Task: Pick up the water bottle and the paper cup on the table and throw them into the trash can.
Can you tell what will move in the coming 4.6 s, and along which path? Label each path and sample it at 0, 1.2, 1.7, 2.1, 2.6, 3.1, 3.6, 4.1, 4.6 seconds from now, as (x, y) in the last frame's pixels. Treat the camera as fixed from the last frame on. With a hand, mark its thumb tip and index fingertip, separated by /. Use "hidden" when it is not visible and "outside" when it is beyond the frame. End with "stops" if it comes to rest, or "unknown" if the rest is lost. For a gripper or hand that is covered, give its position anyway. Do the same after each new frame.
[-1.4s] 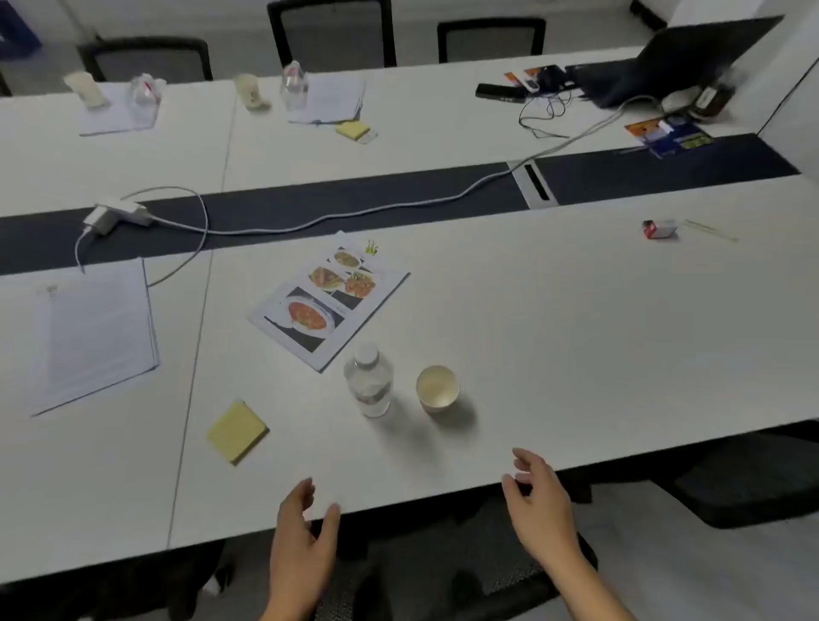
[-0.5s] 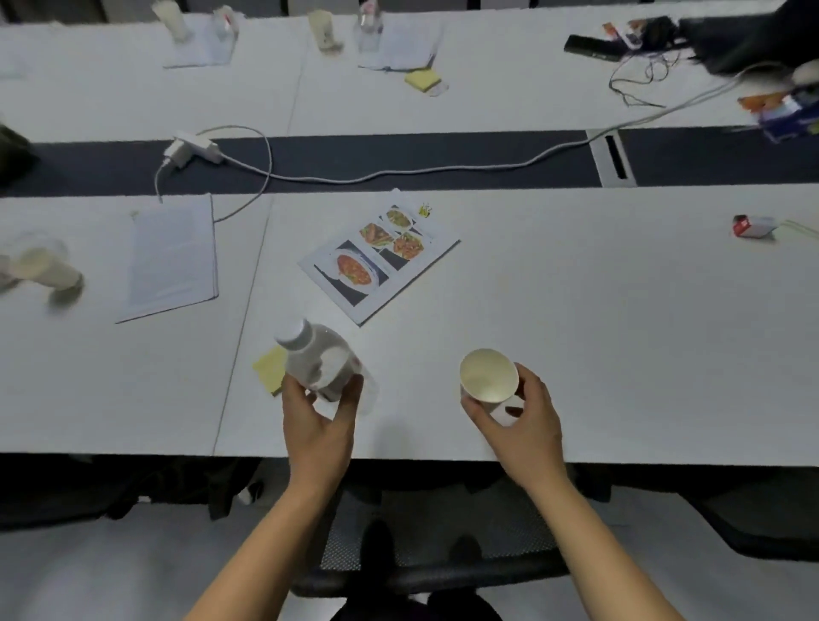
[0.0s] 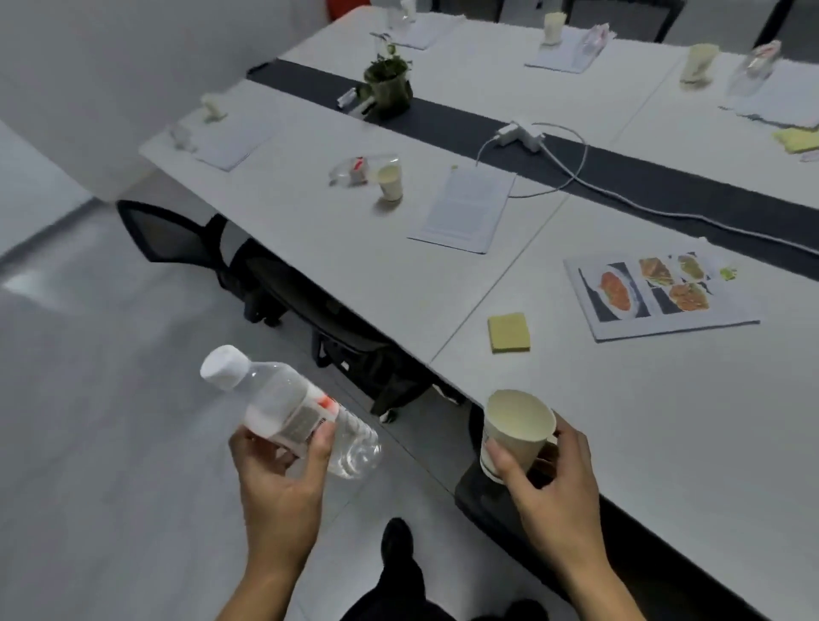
clear plastic water bottle: (294, 412) outside outside outside outside outside outside outside (246, 48)
white paper cup: (516, 433) outside outside (14, 90) (42, 26) outside outside outside (260, 57)
left hand: (337, 426)/(285, 411) outside outside outside outside outside outside outside (249, 51)/(245, 52)
right hand: (493, 451)/(533, 411) outside/(3, 170) outside (7, 96)/(26, 86) (37, 30)/(50, 22) outside outside outside (258, 56)/(269, 60)

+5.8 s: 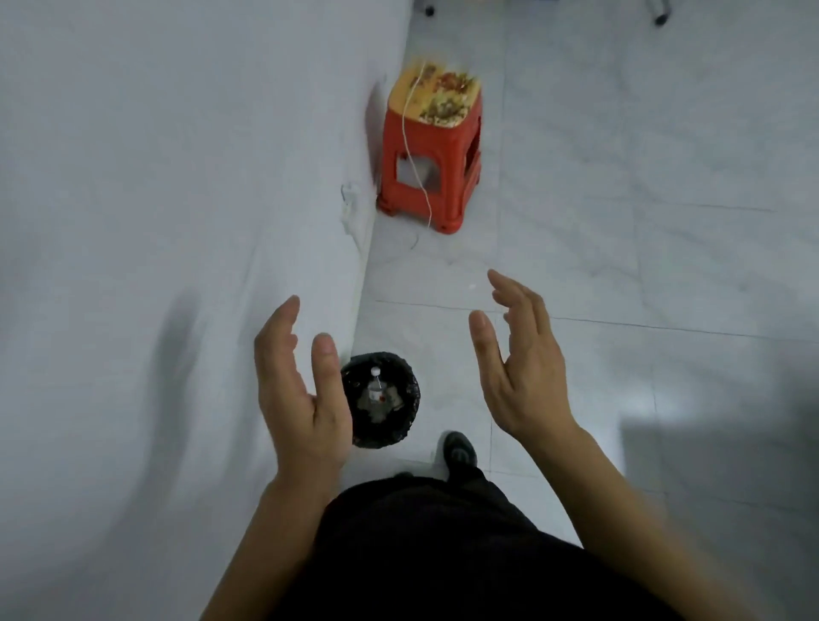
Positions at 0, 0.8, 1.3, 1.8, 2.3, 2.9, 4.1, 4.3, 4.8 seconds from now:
left hand: (319, 336)/(300, 303) outside unknown
right hand: (481, 315)/(492, 274) outside unknown

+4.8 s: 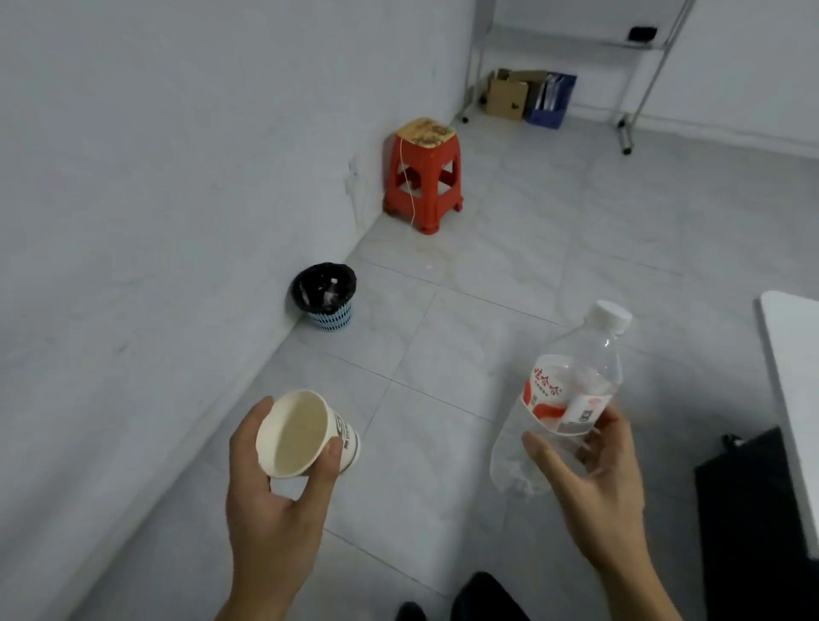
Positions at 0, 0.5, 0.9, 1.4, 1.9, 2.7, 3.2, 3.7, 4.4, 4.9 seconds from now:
clear plastic water bottle: (561, 401) (414, 191) (341, 141) (320, 186) (334, 281) (332, 282) (332, 282) hidden hidden hidden
white paper cup: (307, 435) (282, 185) (251, 135) (277, 195) (312, 288) (315, 293) (315, 293) hidden hidden hidden
left hand: (336, 460)/(275, 404) (304, 191)/(263, 167) (259, 142)/(232, 124) (288, 201)/(273, 189) (320, 290)/(306, 286) (309, 149)/(306, 142) (285, 103)/(297, 93) (314, 170)/(344, 142) (324, 524)/(413, 505) unknown
right hand: (524, 444)/(568, 400) (392, 205)/(421, 189) (327, 155)/(347, 139) (310, 195)/(327, 186) (327, 287)/(342, 284) (366, 144)/(374, 148) (333, 135)/(350, 138) (221, 278)/(237, 310) outside unknown

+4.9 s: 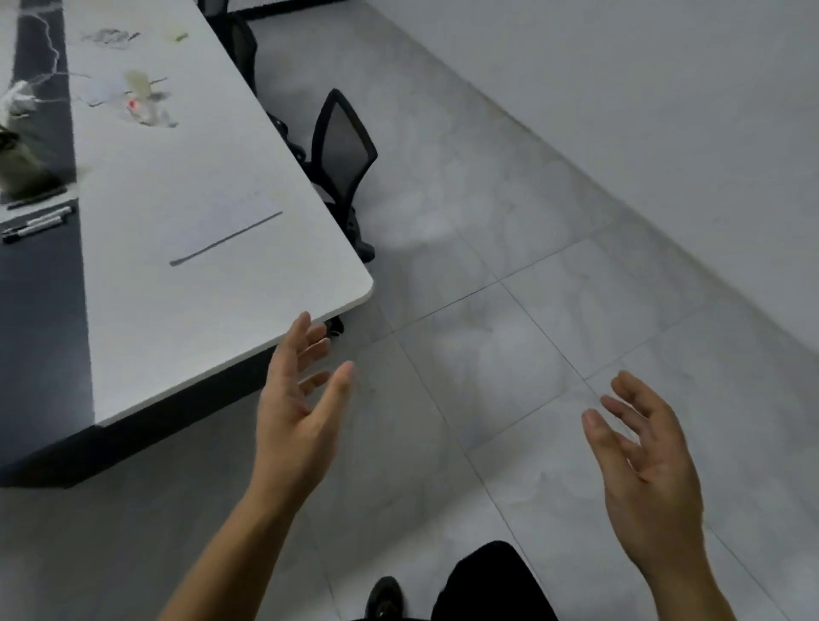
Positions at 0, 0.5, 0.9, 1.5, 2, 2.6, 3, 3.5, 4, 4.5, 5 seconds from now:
clear plastic water bottle: (145, 111) (145, 111) (145, 111) (145, 111) (145, 111) (145, 111) (145, 111) (135, 108) (130, 27) outside outside
white paper cup: (139, 85) (139, 85) (139, 85) (139, 85) (139, 85) (139, 85) (139, 85) (136, 84) (130, 17) outside outside
left hand: (348, 363)/(304, 312) (467, 135)/(430, 110) (425, 69)/(402, 51) outside outside (209, 4)/(186, 1) (167, 39)/(150, 45) (160, 105)/(149, 113) (114, 14)/(99, 13) outside outside
right hand: (597, 425)/(618, 377) (571, 130)/(576, 114) (503, 61)/(506, 47) outside outside outside (151, 24)/(129, 21) (140, 76)/(121, 73) (136, 13)/(116, 6) outside outside

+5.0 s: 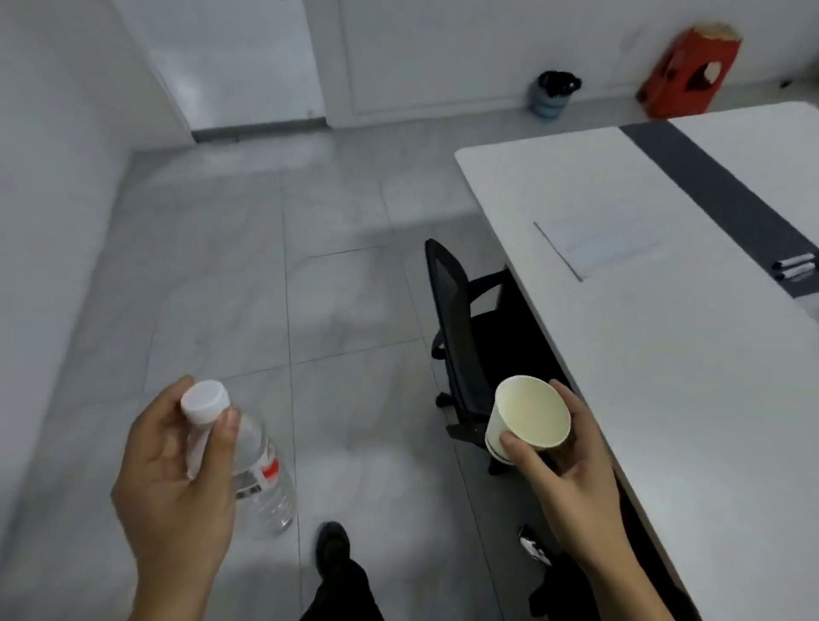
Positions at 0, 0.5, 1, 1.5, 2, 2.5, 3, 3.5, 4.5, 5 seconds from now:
clear plastic water bottle: (246, 461) (177, 198) (275, 22) outside outside outside outside outside (560, 32) (566, 74)
white paper cup: (526, 417) (393, 237) (402, 71) outside outside outside outside outside (556, 78) (566, 59)
left hand: (233, 416)/(198, 383) (178, 185)/(152, 153) (275, 25)/outside outside outside outside outside outside (555, 34)/(556, 27) (571, 69)/(573, 68)
right hand: (503, 444)/(543, 387) (369, 248)/(407, 214) (386, 75)/(410, 54) (409, 4)/outside outside outside outside outside (550, 80)/(561, 87) (560, 82)/(571, 90)

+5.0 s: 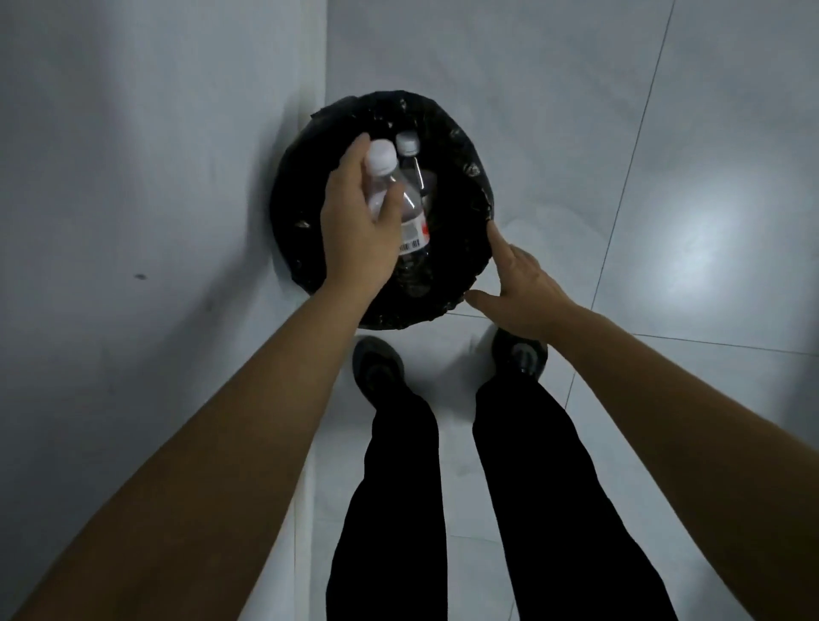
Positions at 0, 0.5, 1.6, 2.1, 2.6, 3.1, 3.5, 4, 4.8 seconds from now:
clear plastic water bottle: (402, 215) (472, 228) hidden hidden hidden hidden hidden hidden hidden
white paper cup: (372, 245) (401, 282) hidden hidden hidden hidden hidden hidden hidden
left hand: (396, 185)/(365, 140) (358, 328)/(331, 253) unknown
right hand: (464, 292)/(489, 216) (650, 338)/(655, 278) unknown

